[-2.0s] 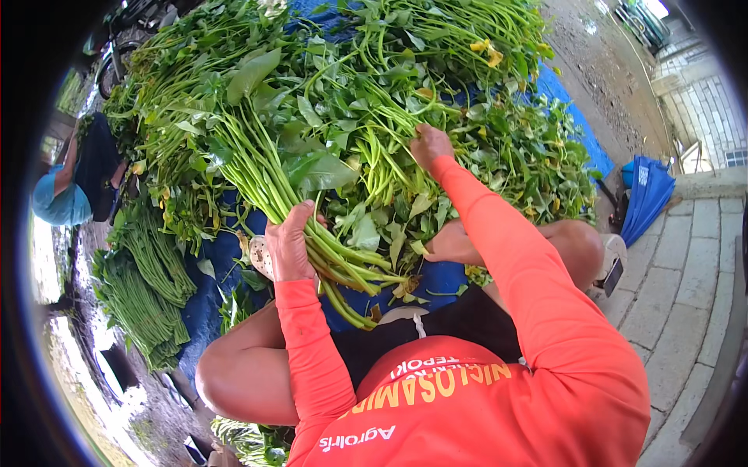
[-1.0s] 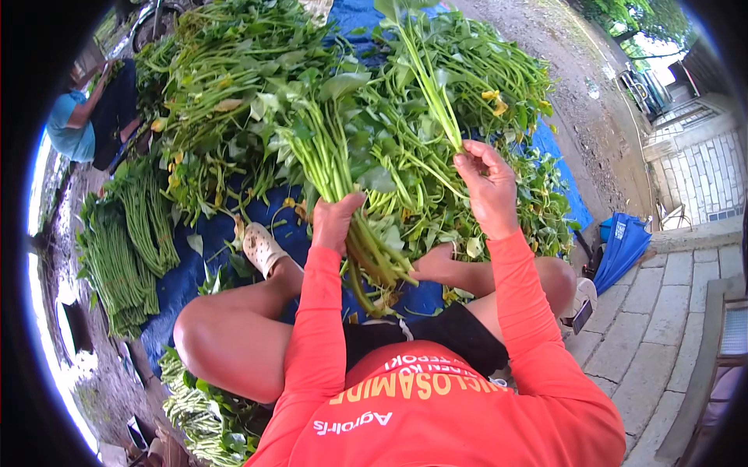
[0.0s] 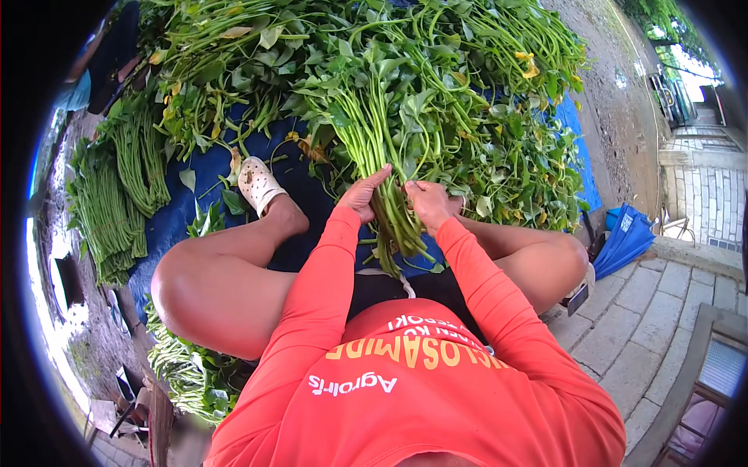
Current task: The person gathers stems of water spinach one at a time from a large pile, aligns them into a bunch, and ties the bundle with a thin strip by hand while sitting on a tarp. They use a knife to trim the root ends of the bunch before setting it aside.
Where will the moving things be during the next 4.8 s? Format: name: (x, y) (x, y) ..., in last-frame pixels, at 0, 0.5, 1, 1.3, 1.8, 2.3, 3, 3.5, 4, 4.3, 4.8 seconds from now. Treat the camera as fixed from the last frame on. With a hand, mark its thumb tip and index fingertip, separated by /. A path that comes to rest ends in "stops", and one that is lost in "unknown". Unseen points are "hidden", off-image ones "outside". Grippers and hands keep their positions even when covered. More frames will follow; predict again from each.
bunch of water spinach: (372, 158) (353, 160) (278, 110) (320, 114) (340, 99) (364, 125) (366, 141) (350, 132) (347, 134) (352, 143) (335, 134)
water spinach stem: hidden hidden hidden (420, 60) (529, 61) (517, 81) hidden hidden hidden hidden hidden
left hand: (388, 167)/(394, 174) (377, 177)/(373, 175) (310, 127)/(311, 136) (347, 139)/(342, 146) (364, 134)/(364, 138) (387, 148)/(388, 148) (387, 161)/(378, 157) (376, 147)/(370, 144) (372, 151)/(365, 148) (372, 154)/(368, 153) (365, 166)/(359, 155)
right hand: (407, 182)/(403, 191) (379, 193)/(383, 205) (459, 97)/(458, 95) (435, 92)/(437, 92) (566, 100)/(556, 107) (536, 140)/(518, 137) (398, 190)/(397, 197) (396, 203)/(397, 198) (374, 179)/(377, 167) (381, 177)/(382, 177) (349, 84)/(351, 83)

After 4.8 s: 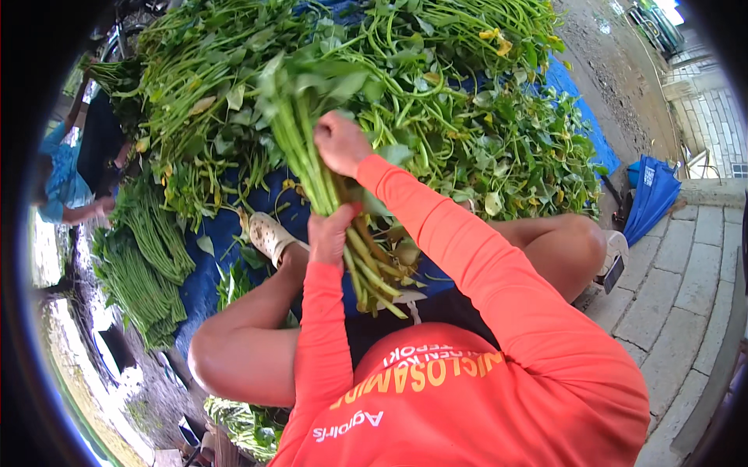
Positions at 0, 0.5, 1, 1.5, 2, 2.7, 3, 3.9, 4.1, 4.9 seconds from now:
bunch of water spinach: (318, 181) (279, 169) (272, 164) (278, 164) (287, 164) (327, 162) (328, 170) (346, 192) (343, 192) (339, 175)
water spinach stem: hidden hidden hidden hidden hidden (431, 53) (427, 20) hidden hidden hidden
left hand: (354, 204)/(347, 194) (315, 194)/(308, 192) (309, 189)/(299, 183) (317, 183)/(309, 177) (322, 189)/(315, 181) (353, 185)/(352, 180) (356, 186)/(357, 186) (367, 197)/(370, 199) (363, 197)/(370, 197) (367, 198)/(365, 188)
right hand: (317, 127)/(319, 124) (388, 113)/(400, 108) (366, 154)/(376, 130) (410, 128)/(419, 131) (421, 121)/(428, 124) (492, 82)/(489, 87) (455, 74)/(456, 70) (382, 218)/(380, 220) (386, 218)/(386, 221) (365, 145)/(365, 142)

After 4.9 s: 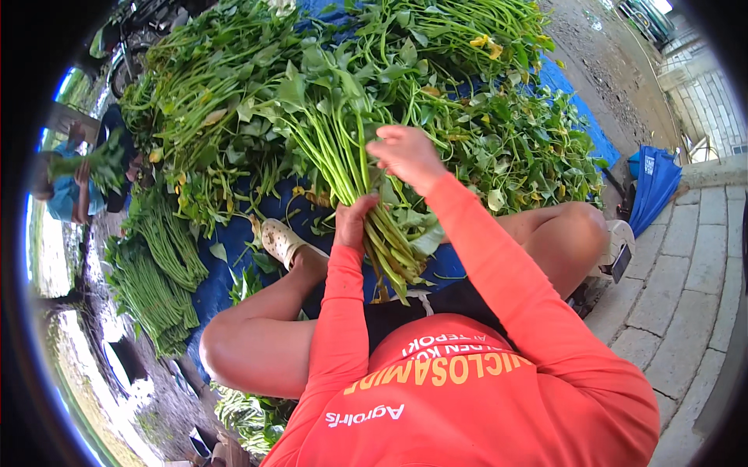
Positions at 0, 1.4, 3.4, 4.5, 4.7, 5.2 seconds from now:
bunch of water spinach: (347, 175) (274, 182) (273, 169) (216, 192) (212, 186) (239, 167)
water spinach stem: hidden hidden hidden (367, 112) (373, 98) (449, 8)
left hand: (374, 196)/(372, 188) (308, 191)/(301, 184) (292, 164)/(307, 165) (238, 178)/(244, 182) (233, 185)/(241, 189) (267, 167)/(275, 170)
right hand: (370, 145)/(370, 143) (382, 164)/(389, 159) (423, 196)/(411, 176) (363, 155)/(370, 157) (374, 128)/(379, 133) (528, 37)/(524, 43)

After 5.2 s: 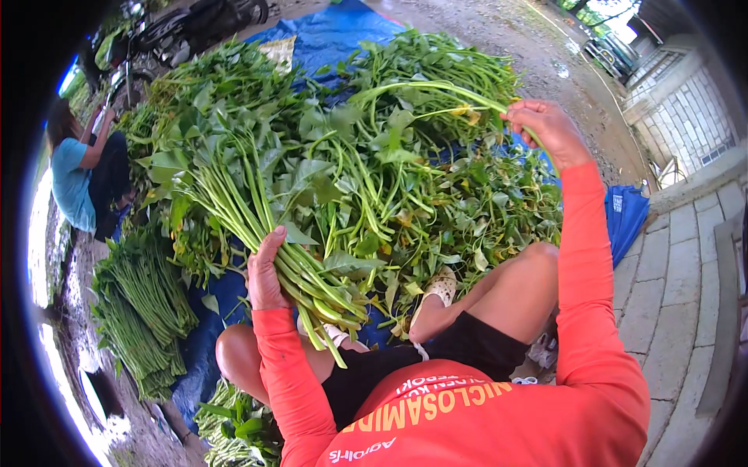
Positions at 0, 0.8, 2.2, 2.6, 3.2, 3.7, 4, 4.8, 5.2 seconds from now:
bunch of water spinach: (251, 224) (340, 242) (292, 251) (295, 250) (318, 231) (343, 216) (345, 217) (347, 232) (327, 232)
water spinach stem: (442, 88) (347, 221) hidden hidden hidden hidden hidden hidden hidden
water spinach stem: hidden hidden hidden (367, 178) (445, 113) (386, 180) hidden hidden hidden
left hand: (279, 227)/(285, 231) (355, 242)/(364, 241) (328, 264)/(310, 252) (328, 261)/(314, 252) (352, 245)/(340, 233) (383, 231)/(366, 218) (383, 236)/(362, 219) (380, 251)/(360, 239) (361, 239)/(352, 232)
right hand: (506, 113)/(502, 118) (384, 253)/(382, 242) (346, 196)/(342, 193) (368, 206)/(377, 204) (480, 173)/(473, 174) (415, 239)/(413, 229) (395, 257)/(388, 253) (394, 273)/(391, 271) (423, 295)/(415, 294)

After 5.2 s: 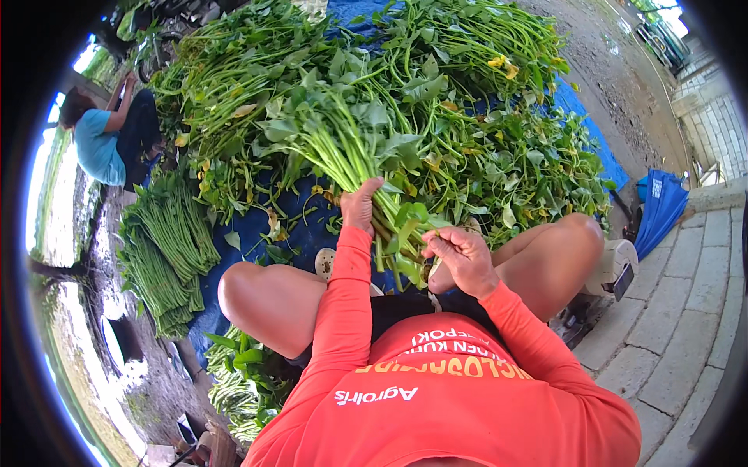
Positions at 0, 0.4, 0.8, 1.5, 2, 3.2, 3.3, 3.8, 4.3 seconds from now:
bunch of water spinach: (348, 169) (316, 90) (358, 38) (452, 81) (460, 188) (428, 255) (428, 258) (432, 267) (436, 275)
left hand: (381, 178)/(374, 172) (333, 128)/(316, 110) (296, 71)/(310, 36) (380, 83)/(397, 47) (411, 172)/(423, 151) (418, 226)/(386, 230) (421, 231)/(386, 234) (428, 241)/(385, 243) (389, 246)/(376, 232)
right hand: (436, 238)/(428, 236) (615, 198)/(615, 198) (492, 285)/(490, 284) (519, 219)/(514, 205) (446, 128)/(458, 136) (453, 280)/(439, 252) (453, 276)/(442, 247) (444, 294)/(446, 255) (455, 302)/(442, 265)

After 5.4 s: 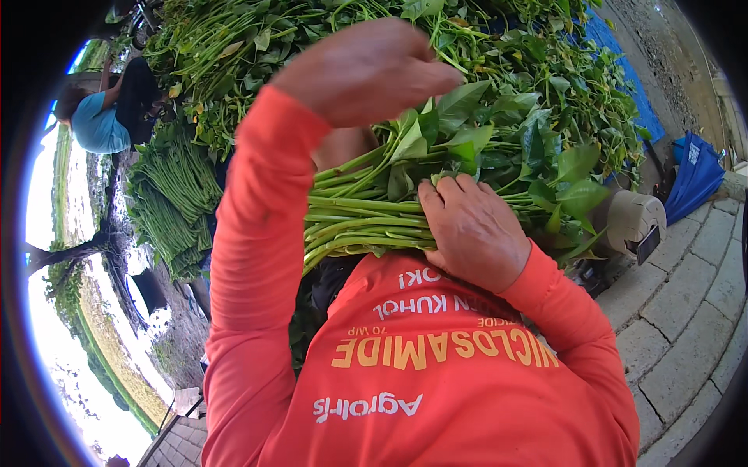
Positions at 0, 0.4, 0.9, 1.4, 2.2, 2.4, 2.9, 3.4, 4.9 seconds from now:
bunch of water spinach: (421, 198) (418, 214) (442, 210) (438, 208) (385, 177) (390, 191) (395, 185) (400, 189) (394, 212)
left hand: (444, 119)/(422, 103) (414, 198)/(375, 186) (421, 201)/(406, 187) (420, 197)/(427, 201) (383, 148)/(375, 135) (374, 148)/(379, 134) (379, 197)/(373, 128) (385, 180)/(386, 134) (385, 243)/(388, 200)
right hand: (435, 241)/(427, 189) (443, 239)/(434, 217) (435, 241)/(427, 222) (427, 239)/(413, 219) (412, 232)/(395, 207) (431, 70)/(396, 67) (423, 172)/(376, 98) (373, 127)/(381, 98) (399, 130)/(390, 78)

